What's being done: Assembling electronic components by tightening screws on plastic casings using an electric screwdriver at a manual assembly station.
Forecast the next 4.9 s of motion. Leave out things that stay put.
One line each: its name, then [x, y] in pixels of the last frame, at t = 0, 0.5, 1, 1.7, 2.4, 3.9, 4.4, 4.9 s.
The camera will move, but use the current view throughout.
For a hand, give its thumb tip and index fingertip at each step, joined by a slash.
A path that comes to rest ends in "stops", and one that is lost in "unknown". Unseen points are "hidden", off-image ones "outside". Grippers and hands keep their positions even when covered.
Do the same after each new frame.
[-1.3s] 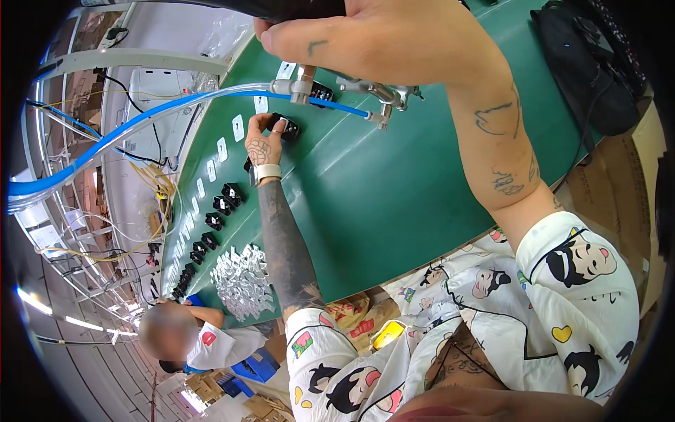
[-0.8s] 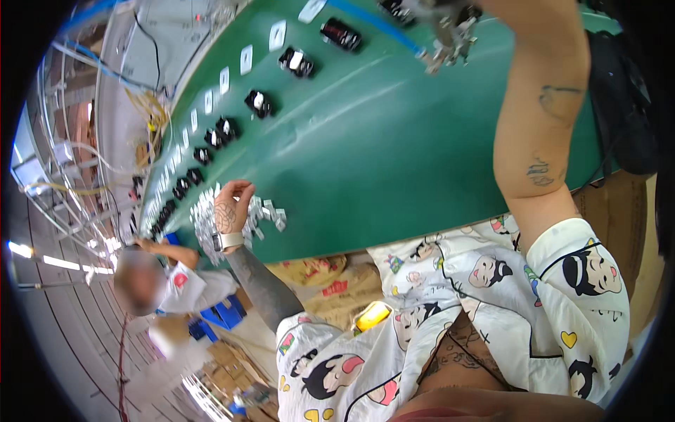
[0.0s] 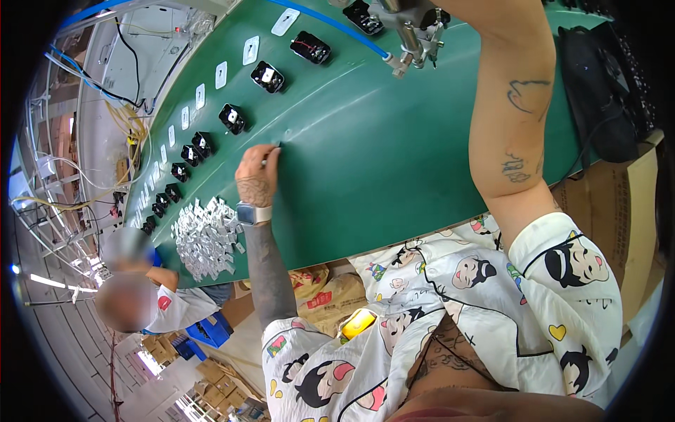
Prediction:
black electric screwdriver with blue hose: [406, 17] [376, 15] [376, 5] [358, 14] [351, 21] outside outside outside
small white plastic insert: [276, 145] [292, 130] [315, 101] [293, 46] hidden [289, 59] stops
small white plastic insert: hidden hidden hidden hidden hidden [288, 158] [337, 25] hidden
left hand: [276, 149]/[270, 145] [293, 135]/[285, 125] [315, 110]/[308, 100] [288, 51]/[284, 49] [295, 55]/[288, 58] [291, 163]/[283, 157] [339, 30]/[331, 28] [335, 33]/[315, 21]

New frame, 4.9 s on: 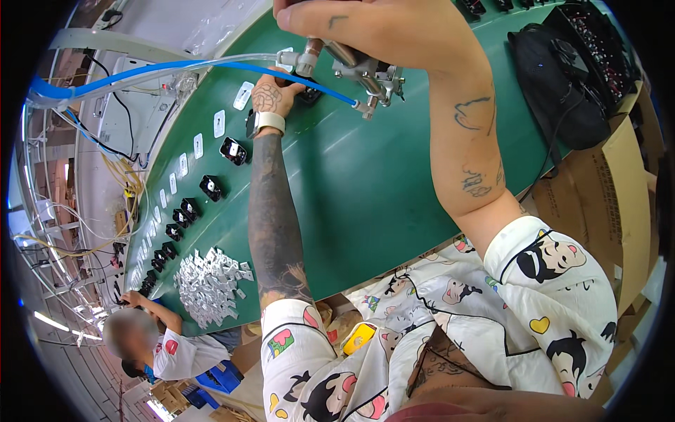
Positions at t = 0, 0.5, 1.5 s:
black electric screwdriver with blue hose: [340, 51] [330, 58] [205, 23]
left hand: [303, 87]/[285, 78] [296, 87]/[281, 85] [295, 228]/[278, 219]
right hand: [294, 22]/outside [296, 15]/outside [597, 58]/[595, 53]

